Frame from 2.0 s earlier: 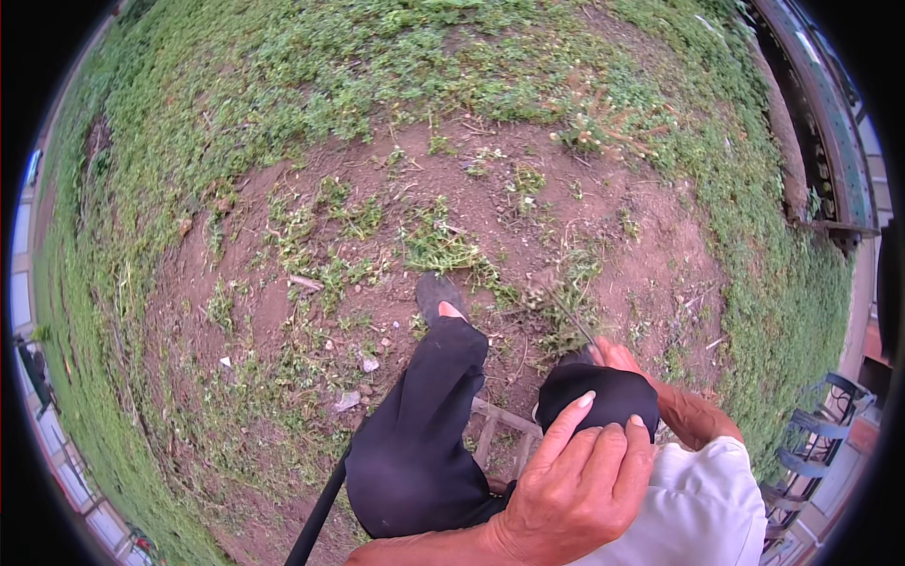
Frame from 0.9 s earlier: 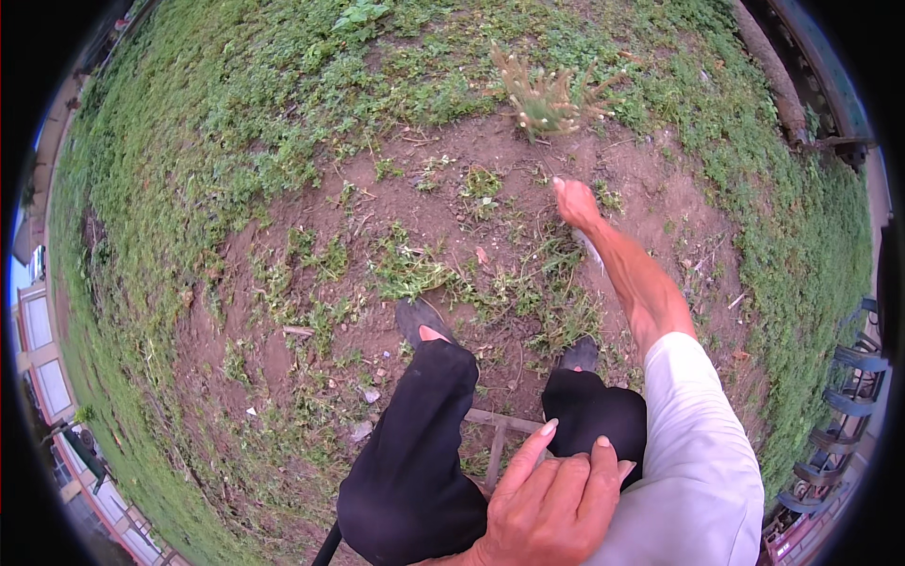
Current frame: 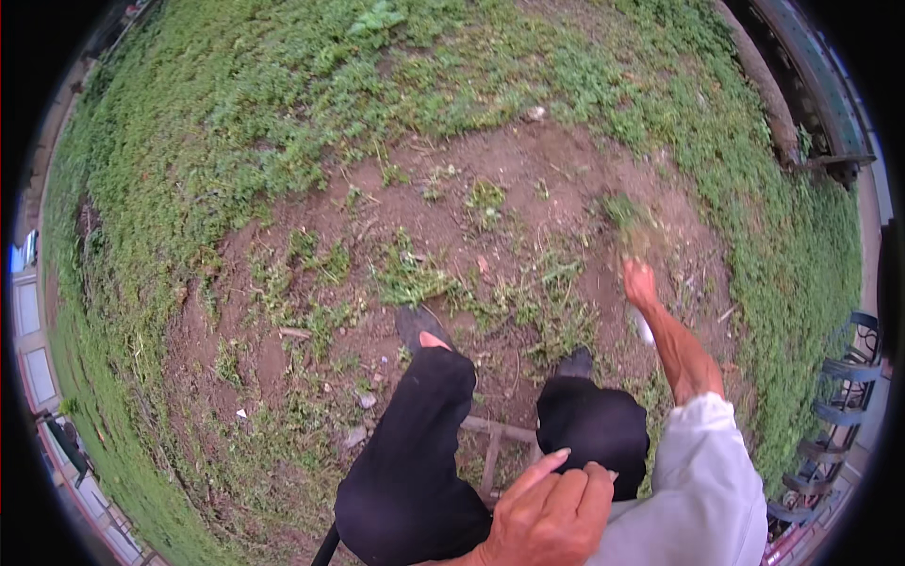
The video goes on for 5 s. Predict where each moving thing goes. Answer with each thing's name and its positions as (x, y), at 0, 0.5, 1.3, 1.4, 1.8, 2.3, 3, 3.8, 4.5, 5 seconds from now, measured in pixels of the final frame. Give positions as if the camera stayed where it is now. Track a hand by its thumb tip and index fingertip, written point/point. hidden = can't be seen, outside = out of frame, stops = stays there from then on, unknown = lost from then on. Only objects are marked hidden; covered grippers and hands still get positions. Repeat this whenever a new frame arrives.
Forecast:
small hand hoe with white-wrapped handle: (628, 262) (531, 204) (600, 314) (603, 317) (612, 259) (600, 327) (655, 247) (647, 251) (639, 232) (643, 265)
tall weed with yellowish seed stalks: (626, 222) (536, 165) (599, 285) (611, 286) (593, 280) (614, 305) (599, 268) stops
left hand: (610, 487)/(600, 479) (625, 470)/(617, 464) (635, 471)/(624, 469) (638, 467)/(628, 463) (634, 462)/(630, 456) (644, 462)/(631, 455) (642, 454)/(641, 444) (639, 446)/(642, 436) (636, 449)/(637, 438) (637, 448)/(630, 444)
right hand: (628, 255)/(625, 260) (537, 214)/(545, 230) (607, 323)/(599, 347) (607, 317)/(599, 339) (613, 277)/(604, 295) (600, 334)/(603, 345) (654, 243)/(648, 254) (647, 246)/(637, 261) (639, 253)/(636, 262) (642, 275)/(638, 289)

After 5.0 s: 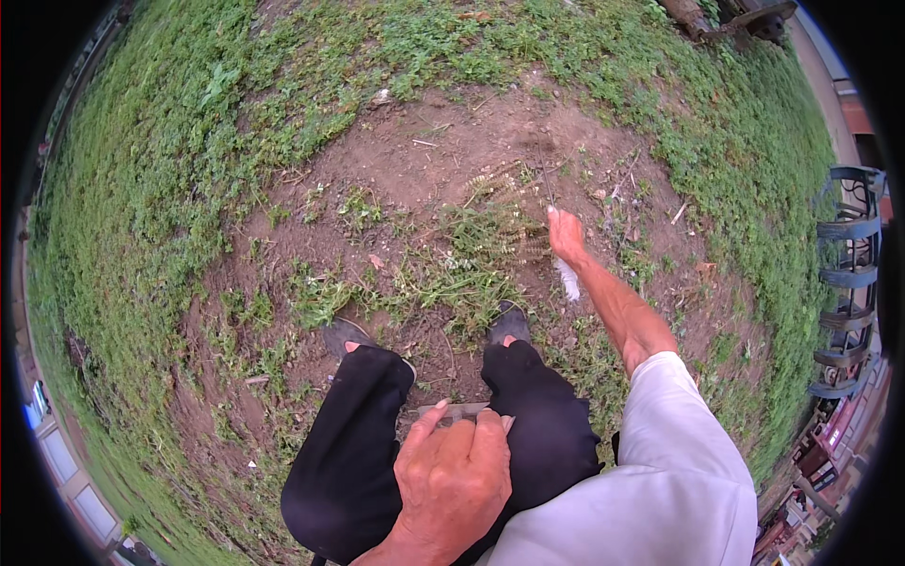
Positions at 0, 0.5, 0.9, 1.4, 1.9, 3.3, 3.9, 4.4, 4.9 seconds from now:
small hand hoe with white-wrapped handle: (549, 198) (538, 205) (537, 189) (547, 264) (586, 347) (624, 365) (613, 349) (650, 341) (664, 294)
left hand: (504, 427)/(490, 423) (505, 427)/(491, 422) (501, 424)/(486, 421) (488, 427)/(474, 427) (480, 433)/(475, 426) (482, 410)/(474, 409) (480, 383)/(463, 396) (476, 431)/(464, 431) (439, 476)/(428, 458)
right hand: (550, 209)/(554, 224) (534, 221)/(538, 235) (530, 206)/(535, 217) (548, 281)/(553, 291) (584, 351)/(588, 359) (628, 361)/(619, 375) (618, 349)/(606, 362) (644, 359)/(638, 368) (657, 351)/(659, 349)

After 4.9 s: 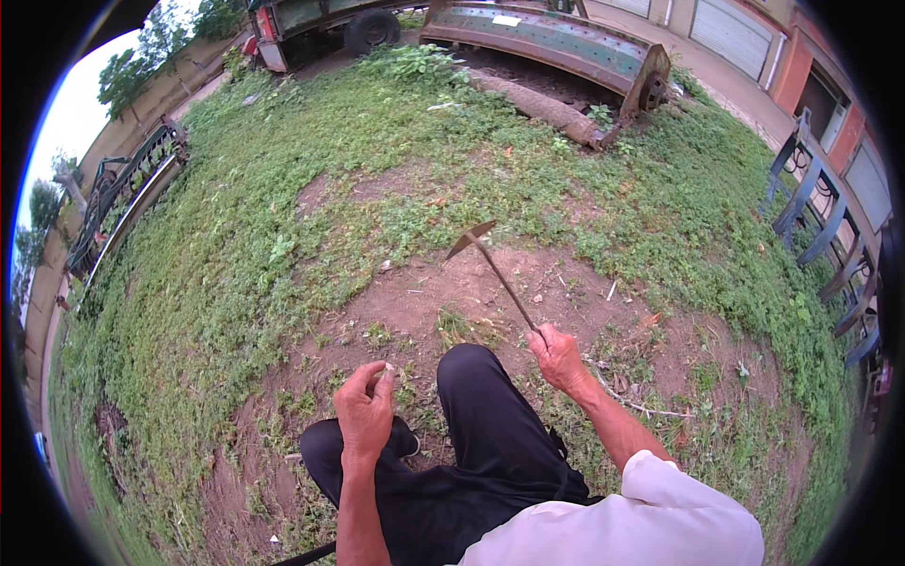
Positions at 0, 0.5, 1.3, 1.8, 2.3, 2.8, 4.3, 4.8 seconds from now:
small hand hoe with white-wrapped handle: (518, 304) (398, 383) (395, 414) (392, 382) (384, 399) (365, 414) (577, 356) (487, 269)
left hand: (389, 377)/(385, 370) (330, 389)/(308, 375) (325, 383)/(326, 392) (281, 392)/(283, 389) (337, 375)/(353, 376) (317, 383)/(340, 387) (382, 399)/(378, 401) (426, 432)/(422, 425)
right hand: (529, 337)/(542, 343) (436, 394)/(454, 385) (439, 410)/(451, 398) (433, 396)/(451, 387) (417, 414)/(430, 402) (445, 465)/(427, 425) (568, 358)/(569, 359) (506, 339)/(510, 309)

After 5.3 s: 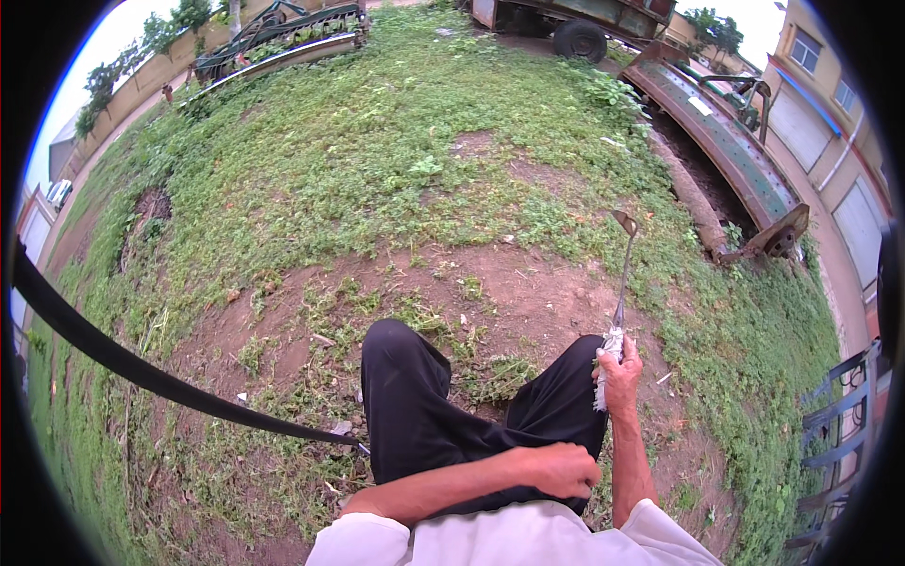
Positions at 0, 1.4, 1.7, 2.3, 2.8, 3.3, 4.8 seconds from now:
small hand hoe with white-wrapped handle: (621, 300) (544, 358) (544, 359) (542, 367) (524, 364) (523, 361) (567, 339)
left hand: (583, 492)/(585, 484) (562, 392)/(570, 389) (562, 391)/(572, 386) (558, 397)/(570, 393) (541, 386)/(554, 382) (540, 390)/(552, 384) (602, 378)/(610, 374)
right hand: (602, 352)/(611, 340) (550, 546)/(541, 544) (553, 538)/(537, 541) (539, 561)/outside outside (537, 565)/(533, 565) (563, 441)/(578, 402)

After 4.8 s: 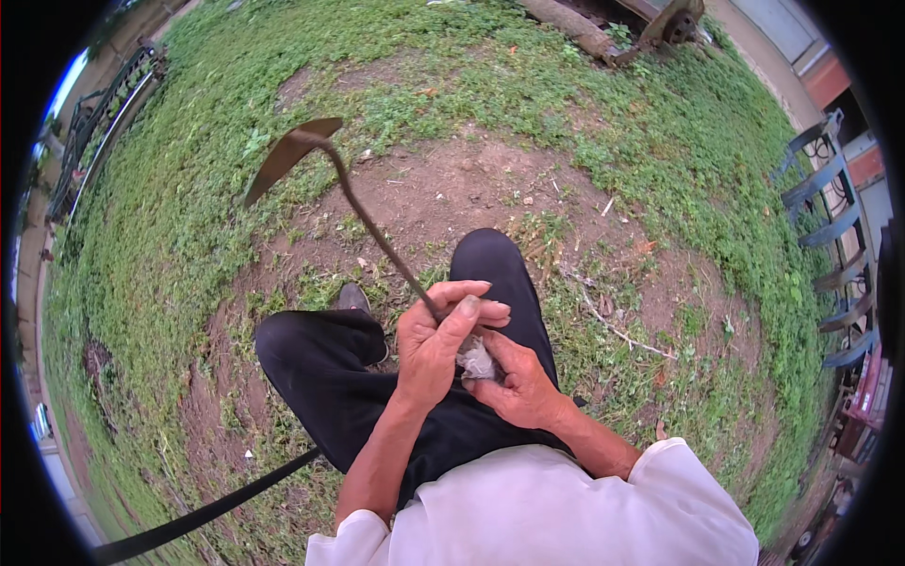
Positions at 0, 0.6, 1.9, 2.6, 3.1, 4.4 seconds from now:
small hand hoe with white-wrapped handle: (403, 272) (495, 240) (379, 193) (369, 210) (376, 197) (354, 208)
left hand: (465, 302)/(481, 287) (496, 281)/(483, 296) (389, 258)/(387, 246) (386, 274)/(385, 260) (386, 284)/(385, 264) (382, 280)/(379, 276)
right hand: (472, 384)/(466, 331) (497, 320)/(495, 300) (382, 203)/(388, 209) (367, 209)/(373, 215) (370, 210)/(377, 218) (353, 214)/(362, 218)

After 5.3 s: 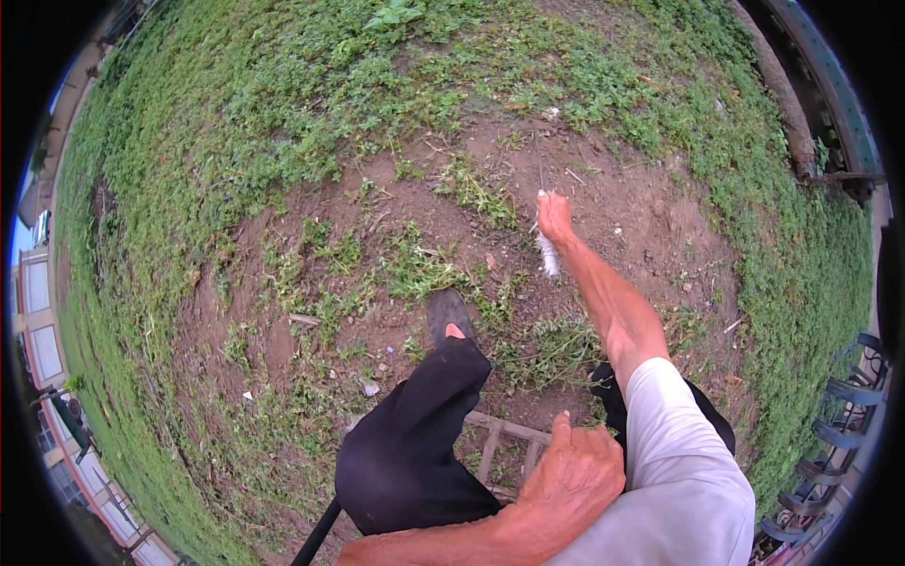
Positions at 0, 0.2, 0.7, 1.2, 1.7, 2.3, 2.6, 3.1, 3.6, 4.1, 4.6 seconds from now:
small hand hoe with white-wrapped handle: (542, 184) (546, 210) (547, 265) (574, 192) (549, 256) (506, 294) (534, 284) (670, 202) (632, 213) (642, 197) (605, 217)
leafy green weed clump: (470, 185) (470, 185) (470, 185) (470, 185) (470, 185) (475, 240) (505, 295) stops
left hand: (590, 464)/(590, 446) (592, 465)/(601, 432) (585, 466)/(587, 456) (590, 463)/(600, 432) (587, 466)/(597, 435) (584, 461)/(591, 431) (586, 468)/(597, 434) (586, 462)/(589, 437) (592, 451)/(597, 420) (581, 454)/(584, 424) (596, 450)/(601, 421)
right hand: (536, 193)/(538, 206) (543, 226)/(545, 236) (551, 273)/(550, 283) (571, 194)/(572, 205) (547, 267)/(547, 279) (519, 311)/(527, 314) (559, 302)/(570, 301) (649, 195)/(642, 210) (624, 223)/(621, 236) (622, 204)/(616, 217) (599, 232)/(597, 245)

